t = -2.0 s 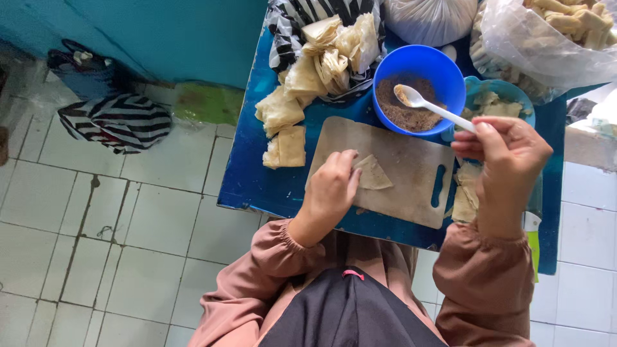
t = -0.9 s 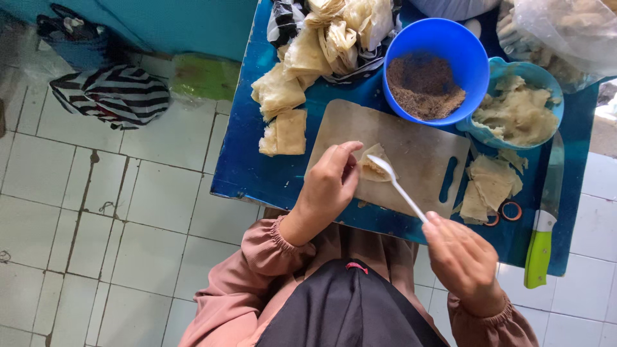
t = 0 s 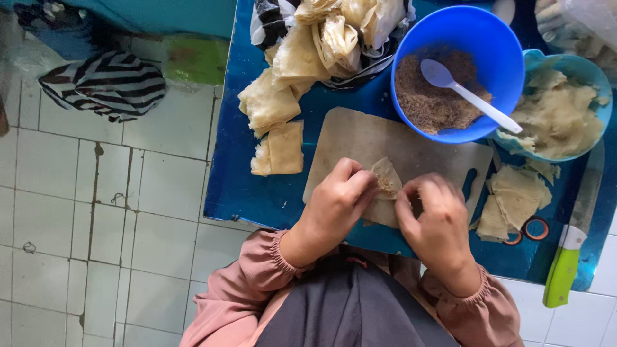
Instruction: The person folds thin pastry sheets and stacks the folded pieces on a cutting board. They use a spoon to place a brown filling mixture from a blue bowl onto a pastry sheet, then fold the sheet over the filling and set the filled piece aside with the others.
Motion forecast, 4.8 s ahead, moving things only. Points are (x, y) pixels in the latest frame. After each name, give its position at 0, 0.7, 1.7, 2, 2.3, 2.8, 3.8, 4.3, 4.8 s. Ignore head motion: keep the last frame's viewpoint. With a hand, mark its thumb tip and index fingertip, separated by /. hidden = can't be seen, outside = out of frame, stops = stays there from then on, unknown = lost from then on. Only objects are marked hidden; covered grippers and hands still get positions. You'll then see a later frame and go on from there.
pastry sheet with brown filling: (384, 180) (384, 177) (381, 172) (382, 171) (384, 166) (383, 166) (382, 156) hidden hidden
left hand: (376, 191)/(374, 180) (365, 201)/(377, 185) (357, 189)/(365, 178) (367, 178)/(362, 172) (374, 166)/(367, 160) (370, 180)/(373, 172) (304, 154)/(303, 117) (256, 141)/(252, 124) (271, 145)/(274, 132)
right hand: (404, 195)/(408, 192) (397, 206)/(395, 193) (386, 193)/(387, 183) (391, 185)/(392, 180) (392, 183)/(391, 171) (384, 188)/(386, 174) (398, 165)/(400, 152) (561, 142)/(568, 133) (270, 113)/(287, 91)

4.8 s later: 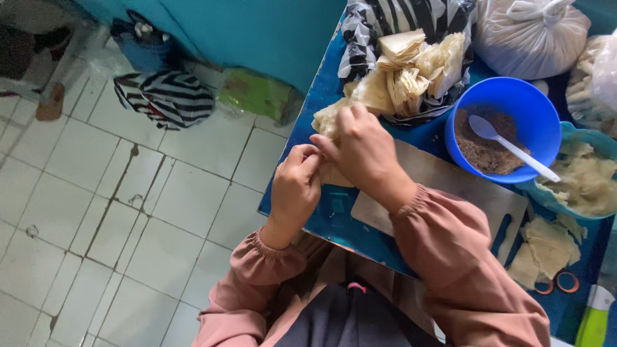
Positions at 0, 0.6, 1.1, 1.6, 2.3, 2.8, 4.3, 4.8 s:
stack of pastry sheets: (331, 120) (394, 130) (397, 182) (375, 184) (403, 222) (399, 226) (367, 196) (369, 203)
torn thin pastry sheet: hidden hidden hidden (427, 179) (476, 221) (483, 223) stops
thin triangular pastry sheet: hidden hidden hidden hidden hidden hidden (391, 177) (409, 165)
left hand: (319, 165)/(325, 155) (341, 144)/(357, 122) (396, 180)/(412, 156) (353, 173)/(371, 150) (378, 210)/(399, 179) (382, 214)/(400, 191) (375, 195)/(374, 163) (349, 184)/(371, 165)
right hand: (325, 139)/(343, 124) (398, 146)/(404, 137) (413, 182)/(411, 179) (459, 168)/(452, 172) (471, 230)/(479, 218) (419, 227)/(415, 222) (409, 179)/(416, 150) (400, 189)/(407, 178)

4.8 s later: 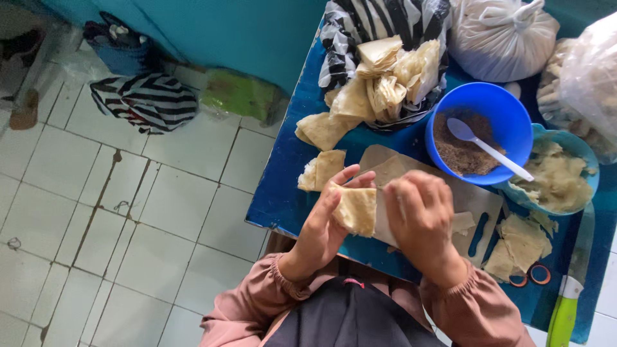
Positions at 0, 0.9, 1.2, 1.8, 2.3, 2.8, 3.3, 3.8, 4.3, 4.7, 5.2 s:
stack of pastry sheets: (354, 209) (349, 201) (355, 222) (355, 200) (331, 194) (356, 205) (356, 201) (371, 219) (353, 223) (351, 206) (333, 202)
thin triangular pastry sheet: hidden (395, 194) (393, 202) (387, 201) (377, 188) (382, 188) (388, 188) stops
ragged translucent pastry sheet: hidden hidden hidden hidden hidden hidden (454, 207) (468, 214) stops
thin triangular pastry sheet: hidden hidden hidden hidden hidden hidden hidden hidden (380, 226) (382, 215) (373, 198)
left hand: (334, 190)/(356, 168) (335, 193)/(344, 168) (357, 208)/(363, 195) (370, 202)/(369, 194) (330, 173)/(343, 166) (358, 201)/(371, 170) (336, 189)/(351, 168) (368, 211)/(381, 183) (365, 213)/(372, 211) (369, 213)/(367, 200) (315, 178)/(340, 164)
right hand: (384, 192)/(390, 182) (422, 193)/(412, 184) (404, 214)/(400, 208) (395, 197)/(394, 191) (389, 188)/(390, 186) (372, 205)/(371, 204) (486, 215)/(480, 211) (392, 222)/(400, 208) (394, 235)/(393, 218) (391, 208)/(393, 206) (382, 197)/(387, 194)

